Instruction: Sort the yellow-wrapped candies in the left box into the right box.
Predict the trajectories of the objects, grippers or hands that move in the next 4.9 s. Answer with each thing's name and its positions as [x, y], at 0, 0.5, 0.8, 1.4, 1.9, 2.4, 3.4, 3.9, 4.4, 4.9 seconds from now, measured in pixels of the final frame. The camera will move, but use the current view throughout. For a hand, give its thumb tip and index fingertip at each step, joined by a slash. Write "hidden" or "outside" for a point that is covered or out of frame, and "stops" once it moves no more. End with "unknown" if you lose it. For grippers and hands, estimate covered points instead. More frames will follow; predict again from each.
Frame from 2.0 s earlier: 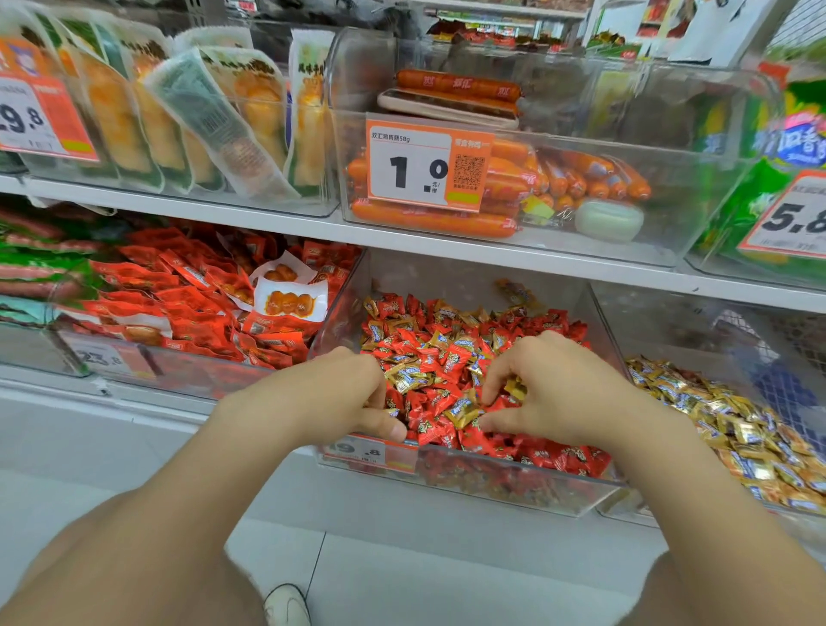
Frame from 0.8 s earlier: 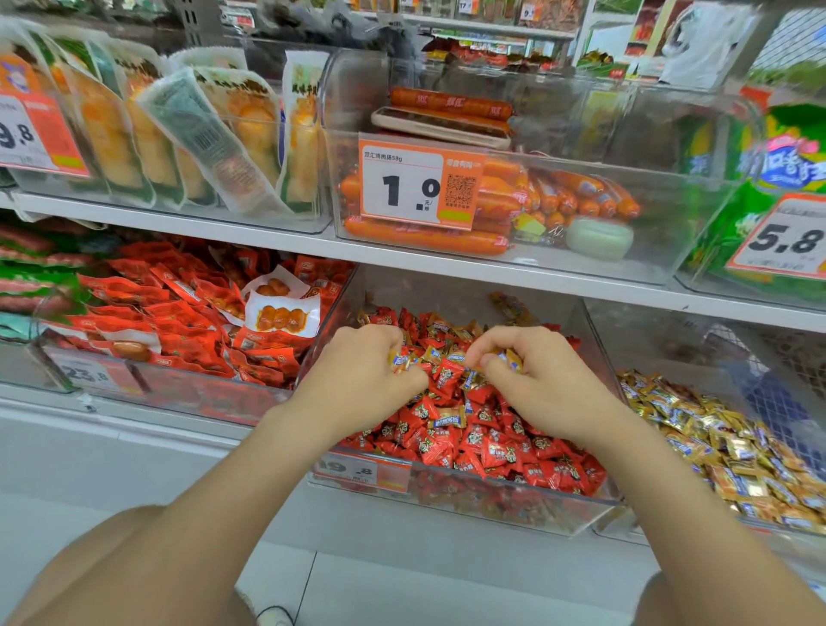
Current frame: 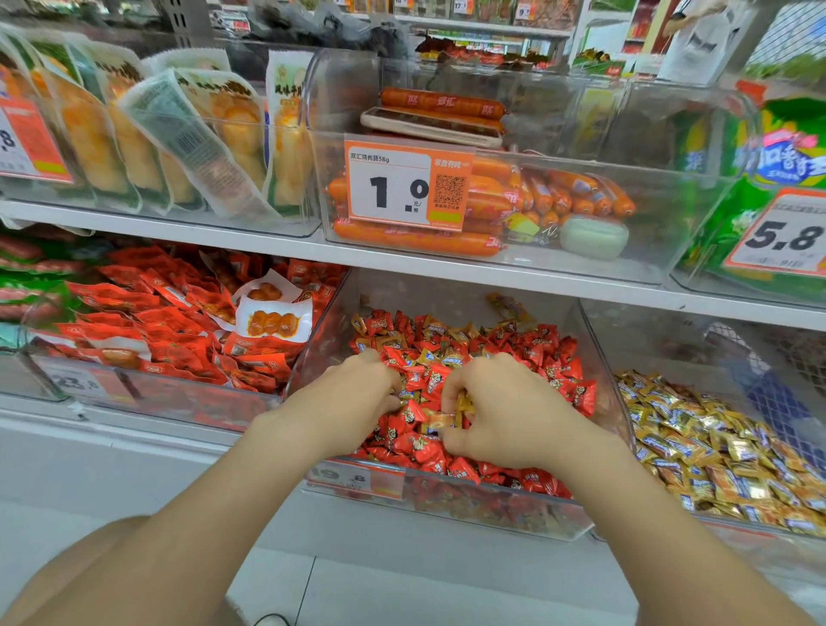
handful of yellow-wrapped candies: [460, 410] [481, 383] [493, 368] [470, 393] [477, 344] [726, 419] hidden hidden hidden hidden
handful of yellow-wrapped candies: hidden hidden hidden hidden [396, 353] [653, 424] hidden hidden hidden hidden
pile of red-wrapped candies: [432, 400] [432, 400] [432, 400] [432, 400] [432, 400] [432, 400] [432, 400] [438, 406] [438, 395] [469, 403]
left hand: [397, 397]/[395, 401] [397, 372]/[403, 383] [417, 406]/[389, 393] [403, 407]/[396, 389] [416, 351]/[412, 354] [695, 428]/[684, 443] [453, 360]/[443, 352] [435, 343]/[402, 345] [435, 297]/[426, 324] [441, 410]/[462, 336]
right hand: [440, 434]/[449, 418] [502, 331]/[540, 381] [471, 355]/[455, 349] [450, 404]/[453, 384] [484, 340]/[521, 387] [704, 431]/[710, 429] [547, 387]/[519, 375] [425, 360]/[428, 341] [419, 381]/[430, 317] [478, 424]/[470, 347]

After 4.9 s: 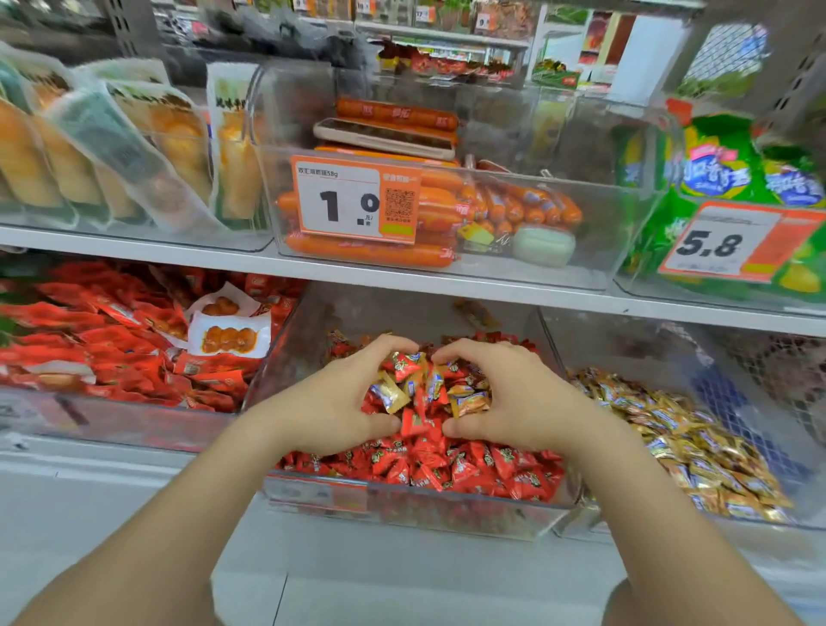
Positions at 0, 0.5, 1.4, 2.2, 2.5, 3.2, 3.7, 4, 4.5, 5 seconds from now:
pile of red-wrapped candies: [423, 416] [440, 425] stops
handful of yellow-wrapped candies: hidden [456, 413] hidden [517, 381] [495, 402] [483, 396] [476, 392] [471, 390] [484, 380] [514, 354]
handful of yellow-wrapped candies: hidden hidden [381, 388] [391, 384] [383, 385] [391, 386] [386, 387] [383, 387] [379, 387] [400, 388]
left hand: [403, 420]/[422, 346] [413, 393]/[426, 378] [398, 386]/[391, 382] [405, 392]/[404, 399] [401, 386]/[398, 398] [418, 399]/[397, 398] [423, 360]/[425, 366] [431, 399]/[423, 395] [409, 395]/[395, 392] [401, 407]/[400, 392]
right hand: [440, 433]/[431, 356] [443, 428]/[443, 402] [491, 347]/[478, 366] [503, 385]/[494, 384] [439, 421]/[485, 419] [492, 347]/[534, 398] [494, 351]/[476, 357] [475, 409]/[457, 375] [478, 385]/[466, 373] [498, 357]/[491, 370]

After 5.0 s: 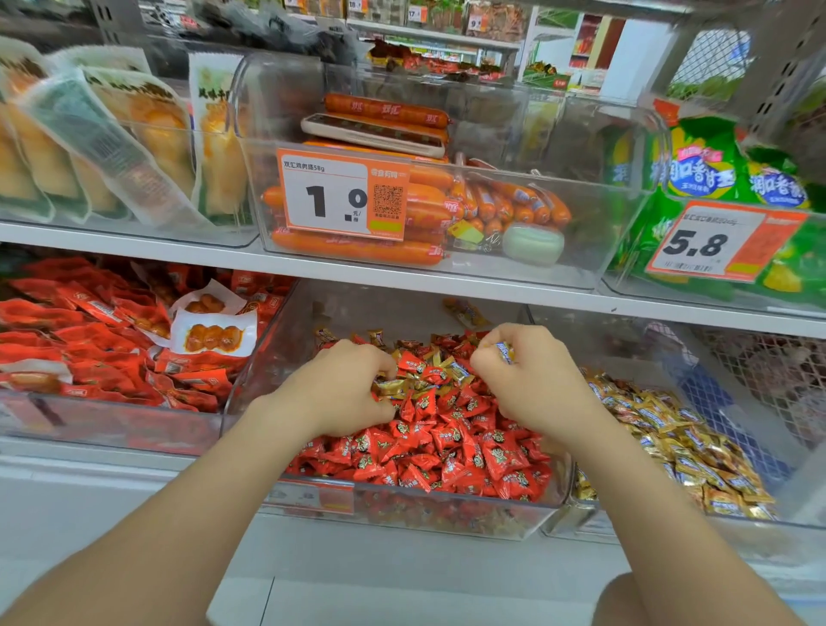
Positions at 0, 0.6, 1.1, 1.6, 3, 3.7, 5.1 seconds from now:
pile of red-wrapped candies: [432, 423] [432, 423] [432, 423] [432, 423] [432, 423] [408, 420] [409, 424]
handful of yellow-wrapped candies: [503, 352] [471, 357] [457, 376] [511, 348] hidden hidden hidden
handful of yellow-wrapped candies: [388, 387] [365, 362] [376, 370] [400, 372] hidden hidden hidden
left hand: [390, 406]/[388, 391] [377, 368]/[357, 386] [381, 372]/[377, 386] [401, 374]/[406, 362] [530, 395]/[531, 403] [383, 416]/[390, 360] [397, 380]/[392, 391]
right hand: [487, 356]/[480, 368] [434, 350]/[454, 356] [442, 391]/[484, 390] [490, 348]/[500, 370] [624, 399]/[604, 401] [431, 407]/[401, 360] [439, 335]/[445, 360]

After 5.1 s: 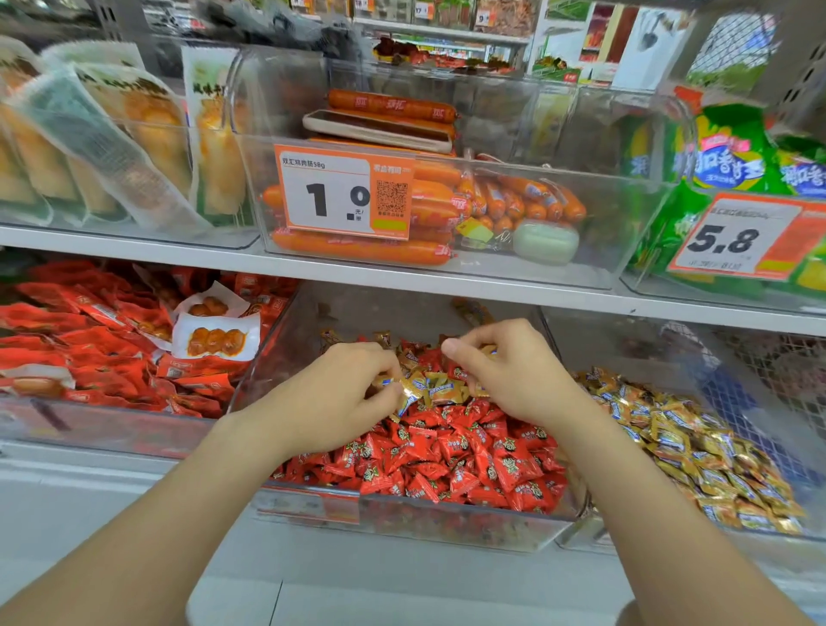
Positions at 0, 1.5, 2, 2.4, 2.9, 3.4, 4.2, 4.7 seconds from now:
handful of yellow-wrapped candies: [487, 350] [487, 354] [456, 362] [444, 372] [441, 363] [443, 382] [446, 364] [436, 352]
handful of yellow-wrapped candies: [394, 387] [415, 393] [386, 352] [344, 359] [322, 405] [320, 414] [346, 393] [361, 381]
left hand: [403, 385]/[398, 396] [420, 406]/[431, 384] [393, 354]/[402, 361] [392, 362]/[361, 378] [336, 427]/[344, 418] [310, 453]/[307, 407] [321, 375]/[335, 359] [342, 382]/[345, 378]
right hand: [447, 338]/[453, 364] [473, 355]/[477, 372] [418, 363]/[438, 366] [416, 393]/[441, 394] [416, 361]/[420, 357] [435, 417]/[439, 403] [407, 357]/[469, 388] [393, 357]/[419, 377]

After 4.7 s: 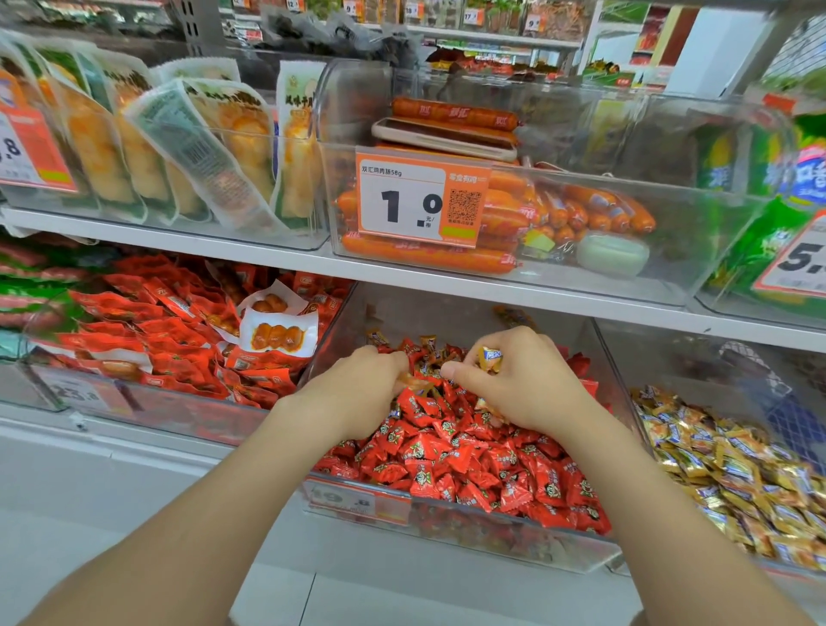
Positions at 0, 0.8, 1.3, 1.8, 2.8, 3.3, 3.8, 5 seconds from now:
handful of yellow-wrapped candies: [490, 360] [436, 360] [620, 406] [803, 470] hidden hidden hidden hidden
handful of yellow-wrapped candies: [410, 383] [395, 349] [497, 386] hidden hidden hidden hidden hidden
left hand: [393, 384]/[395, 380] [404, 343]/[382, 360] [504, 382]/[479, 409] [766, 460]/[744, 438] [443, 396]/[384, 368] [433, 325]/[375, 345] [449, 306]/[437, 342] [442, 503]/[430, 383]
right hand: [448, 362]/[472, 384] [422, 369]/[438, 380] [601, 383]/[619, 408] [782, 493]/[772, 429] [462, 417]/[457, 368] [451, 361]/[476, 341] [446, 373]/[442, 329] [496, 528]/[452, 372]

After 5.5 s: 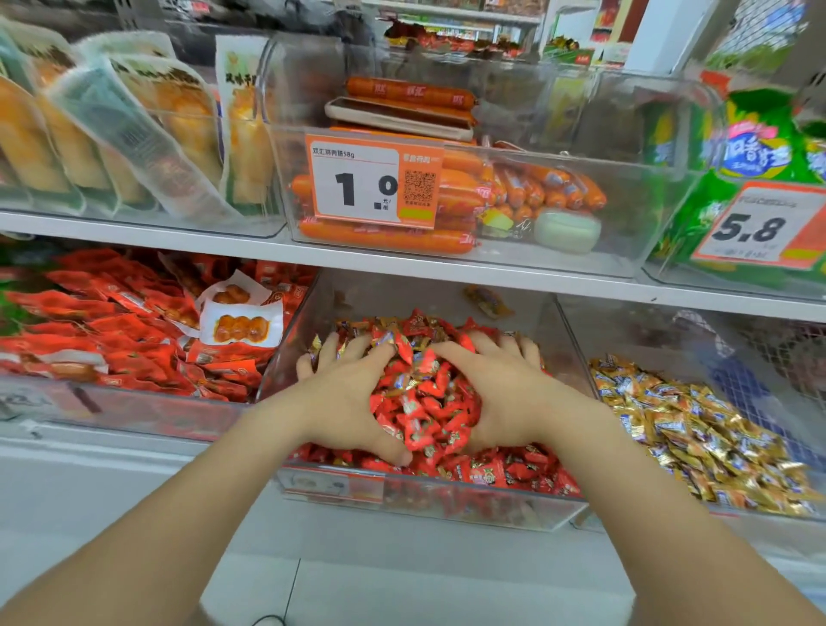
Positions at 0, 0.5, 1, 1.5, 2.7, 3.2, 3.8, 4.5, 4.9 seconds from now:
handful of yellow-wrapped candies: hidden hidden [456, 367] [491, 368] hidden [413, 384] [456, 353] hidden hidden
left hand: [411, 461]/[392, 346] [401, 407]/[401, 356] [407, 413]/[397, 377] [379, 351]/[401, 373] [375, 336]/[343, 384] [303, 387]/[325, 378] [371, 363]/[355, 382] [368, 367]/[362, 393] [384, 343]/[370, 350]
right hand: [452, 449]/[428, 341] [466, 367]/[431, 334] [467, 358]/[442, 350] [477, 345]/[458, 359] [474, 355]/[451, 357] [403, 406]/[394, 361] [455, 350]/[437, 348] [442, 333]/[426, 333] [445, 364]/[400, 328]

